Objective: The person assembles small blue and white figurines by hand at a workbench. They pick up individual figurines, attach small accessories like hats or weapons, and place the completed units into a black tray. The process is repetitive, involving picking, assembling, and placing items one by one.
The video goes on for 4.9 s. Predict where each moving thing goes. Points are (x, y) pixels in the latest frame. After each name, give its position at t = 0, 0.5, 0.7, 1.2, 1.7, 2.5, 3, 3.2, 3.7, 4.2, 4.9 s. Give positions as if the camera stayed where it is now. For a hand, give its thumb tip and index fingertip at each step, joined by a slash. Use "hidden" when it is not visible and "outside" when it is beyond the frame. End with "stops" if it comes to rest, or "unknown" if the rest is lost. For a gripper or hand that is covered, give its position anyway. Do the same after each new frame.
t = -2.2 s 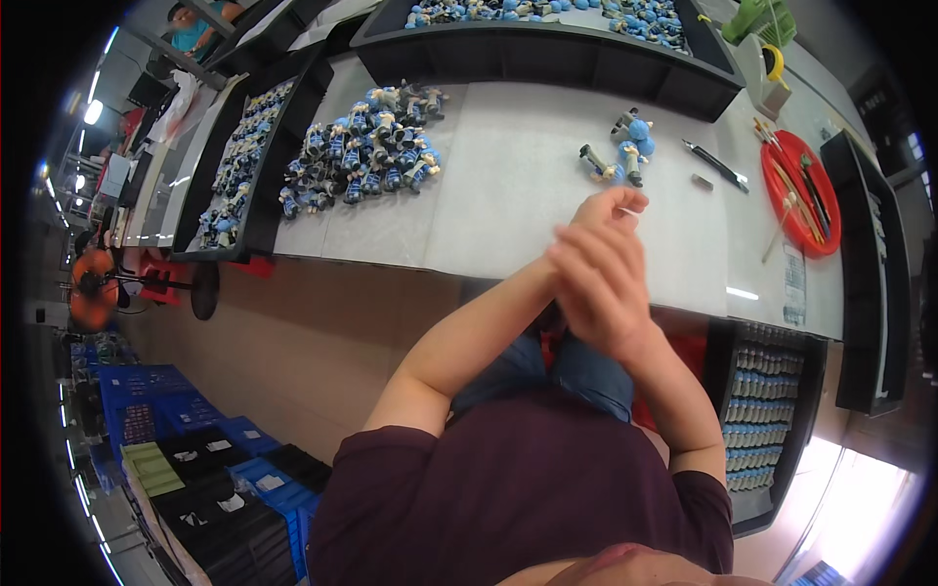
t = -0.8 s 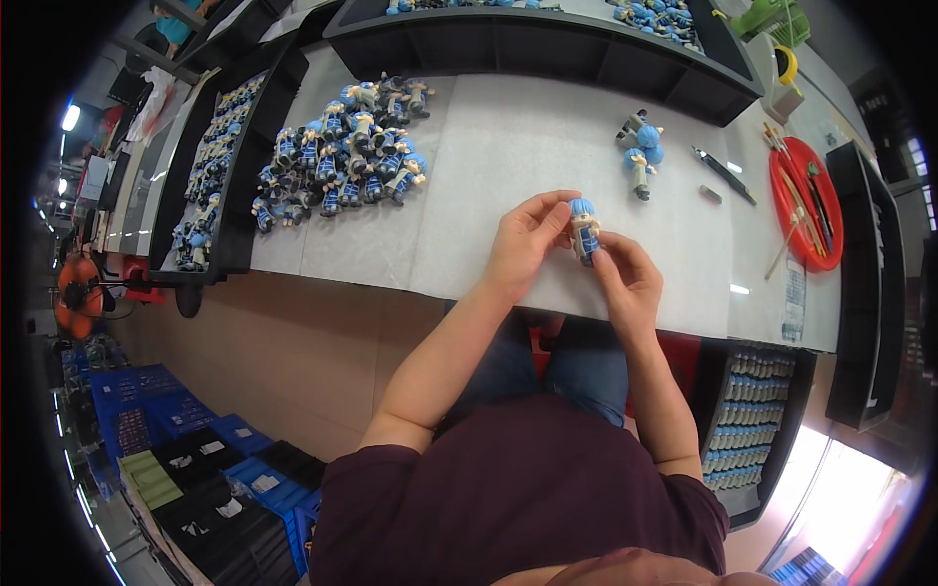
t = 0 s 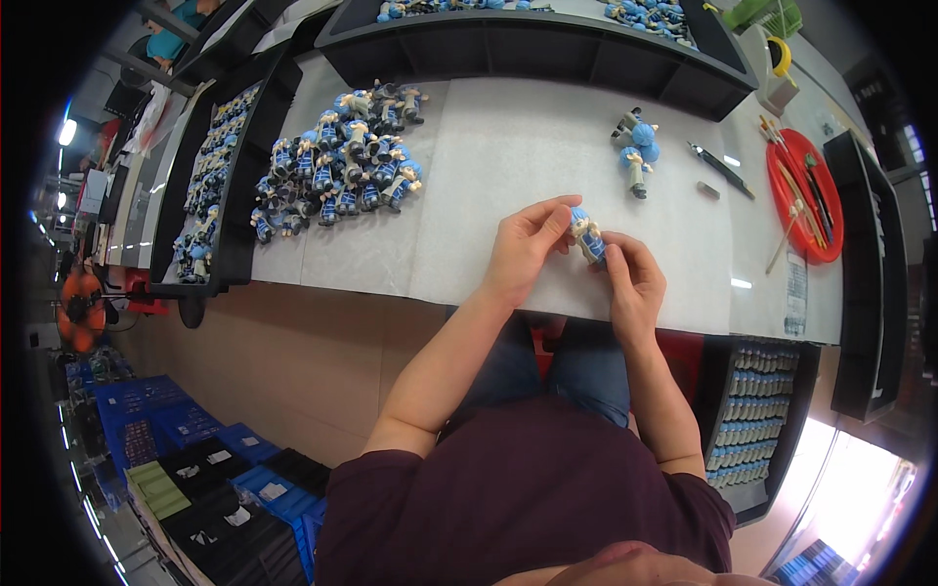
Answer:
blue-haired figurine: (588, 237) (590, 217) (579, 220) (577, 219) (575, 215) (594, 222) (599, 226) stops
white-tipped wooden swab: (784, 236) (784, 236) (787, 220) (829, 222) (810, 225) (654, 255) (642, 250) (639, 250) (638, 248) (648, 250) (662, 252)
left hand: (562, 210)/(577, 200) (576, 234)/(580, 214) (568, 241)/(569, 219) (563, 242)/(566, 217) (564, 240)/(561, 219) (590, 247)/(584, 230) (597, 261)/(588, 237) stops
right hand: (608, 251)/(601, 236) (698, 212)/(701, 194) (787, 210)/(799, 203) (837, 230)/(840, 231) (815, 225)/(820, 229) (663, 256)/(669, 255) (652, 253)/(659, 252) stops

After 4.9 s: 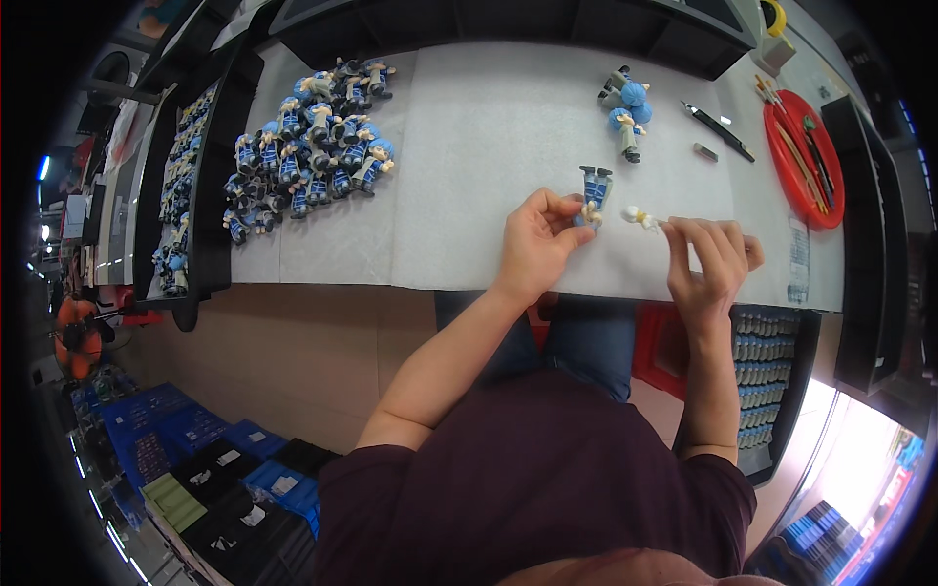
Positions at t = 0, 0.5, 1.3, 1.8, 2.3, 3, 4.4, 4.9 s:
blue-haired figurine: (592, 196) (596, 205) (589, 224) (601, 231) (587, 225) (574, 219) hidden (386, 119)
white-tipped wooden swab: (661, 223) (804, 234) (790, 196) (792, 205) stops
left hand: (587, 230)/(576, 213) (577, 235)/(573, 213) (565, 211)/(570, 194) (567, 201)/(586, 195) (558, 188)/(581, 181) (550, 182)/(574, 168) (391, 110)/(382, 96) (538, 147)/(527, 118)
right hand: (673, 225)/(679, 225) (809, 256)/(815, 243) (786, 212)/(794, 206) (779, 205)/(788, 195) (610, 234)/(602, 217) (599, 234)/(595, 217) (604, 235)/(603, 219) (624, 159)/(635, 143)

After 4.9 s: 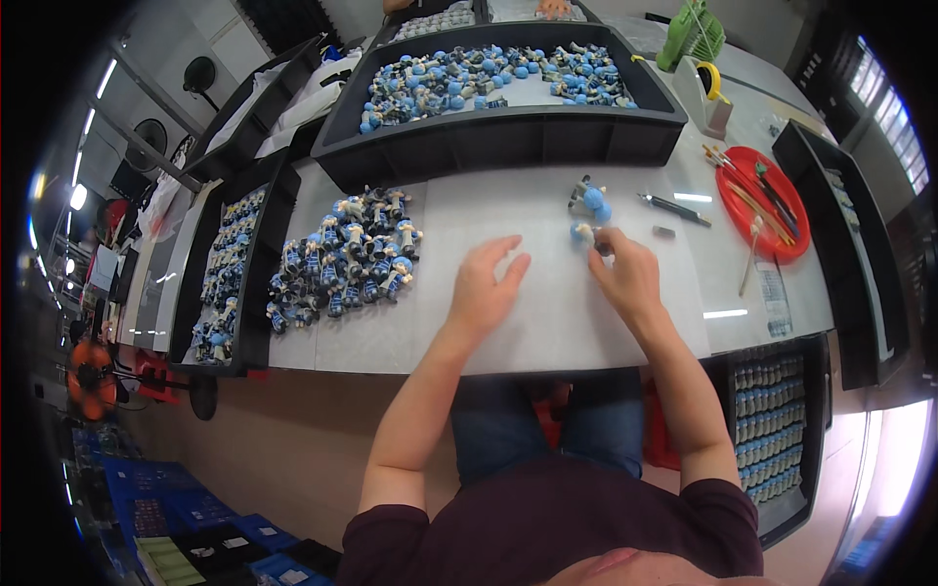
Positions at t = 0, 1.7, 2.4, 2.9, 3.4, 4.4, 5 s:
blue-haired figurine: (592, 237) (564, 284) stops
left hand: (522, 255)/(513, 233) (546, 258)/(563, 253) stops
right hand: (593, 254)/(601, 238) (593, 298)/(585, 284) stops

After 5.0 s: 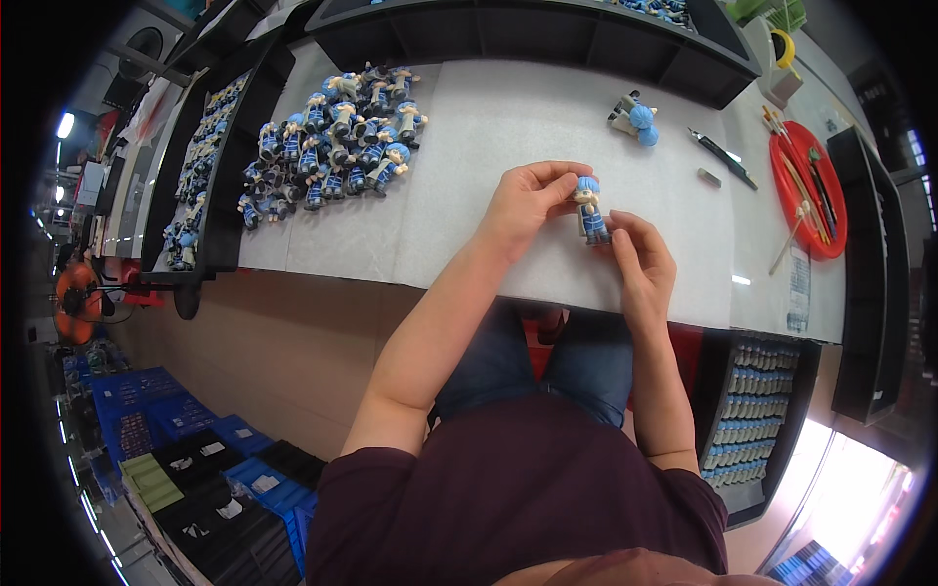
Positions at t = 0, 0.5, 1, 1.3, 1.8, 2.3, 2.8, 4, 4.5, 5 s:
blue-haired figurine: (591, 209) (590, 211) (590, 207) (578, 204) (405, 119) (419, 160) stops
blue-haired figurine: (632, 117) (632, 117) (632, 117) (632, 117) (632, 117) (608, 164) (590, 205) (584, 199) (404, 116) (397, 128)
blue-haired figurine: (643, 129) (643, 129) (643, 129) (643, 129) (643, 129) (643, 129) (643, 129) (643, 129) (643, 129) (616, 129)
left hand: (575, 177)/(590, 171) (578, 181)/(591, 171) (581, 178)/(590, 169) (588, 195)/(587, 173) (435, 149)/(422, 129) (559, 164)/(560, 142) (580, 172)/(597, 174) (580, 176)/(590, 160) (413, 121)/(396, 106) (543, 148)/(555, 146)
right hand: (620, 232)/(613, 213) (614, 235)/(608, 214) (615, 233)/(610, 213) (612, 233)/(609, 213) (640, 153)/(645, 119) (624, 133)/(628, 119) (621, 180)/(616, 173) (601, 230)/(611, 204) (635, 163)/(646, 131) (611, 158)/(619, 121)

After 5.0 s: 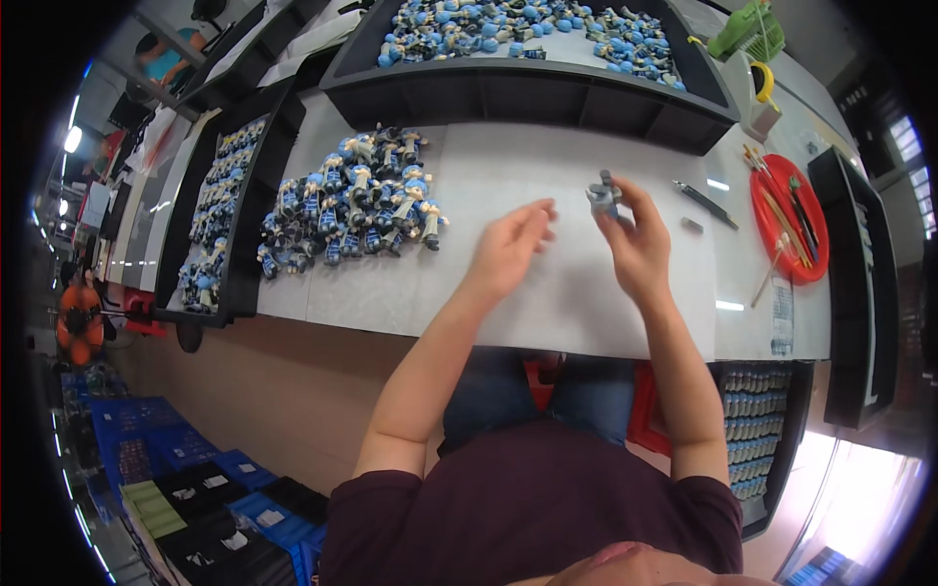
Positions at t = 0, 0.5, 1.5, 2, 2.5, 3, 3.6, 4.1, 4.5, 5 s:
blue-haired figurine: (605, 195) (583, 259) (582, 263) (591, 259) (587, 257) (372, 157) hidden hidden hidden hidden
left hand: (541, 214)/(552, 209) (570, 225)/(582, 223) (565, 233)/(580, 223) (570, 236)/(582, 228) (569, 237)/(580, 218) (393, 144)/(379, 139) (365, 164)/(335, 139) (476, 127)/(465, 96) (619, 39)/(597, 42) (605, 30)/(575, 45)
right hand: (602, 218)/(609, 185) (596, 287)/(596, 260) (606, 279)/(597, 264) (581, 293)/(607, 259) (582, 292)/(613, 251) (596, 290)/(614, 254) (591, 286)/(602, 256) (667, 223)/(678, 189) (696, 74)/(694, 49) (664, 53)/(625, 17)

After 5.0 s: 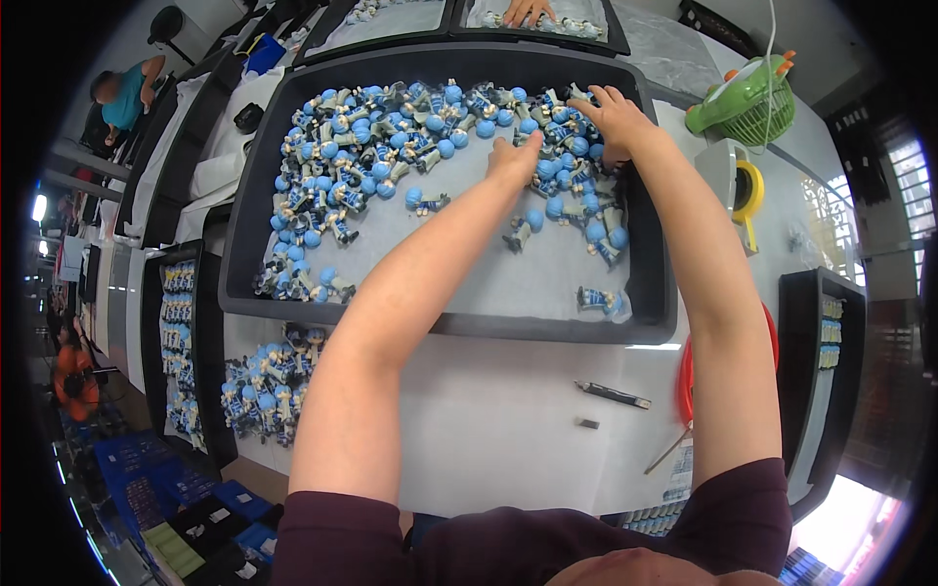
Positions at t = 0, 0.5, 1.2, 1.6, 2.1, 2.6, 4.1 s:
bunch of blue-haired figurines: (564, 135) (578, 138) (574, 143) (577, 143) (584, 150) (487, 347) (493, 403)
left hand: (539, 134)/(505, 145) (552, 125)/(554, 150) (559, 108)/(577, 120) (571, 104)/(590, 117) (575, 100)/(591, 112) (444, 265)/(485, 239) (517, 275)/(514, 227)
right hand: (619, 158)/(574, 101) (609, 167)/(570, 106) (609, 168)/(568, 103) (605, 165)/(568, 104) (611, 158)/(581, 101) (543, 292)/(510, 252) (611, 256)/(547, 193)

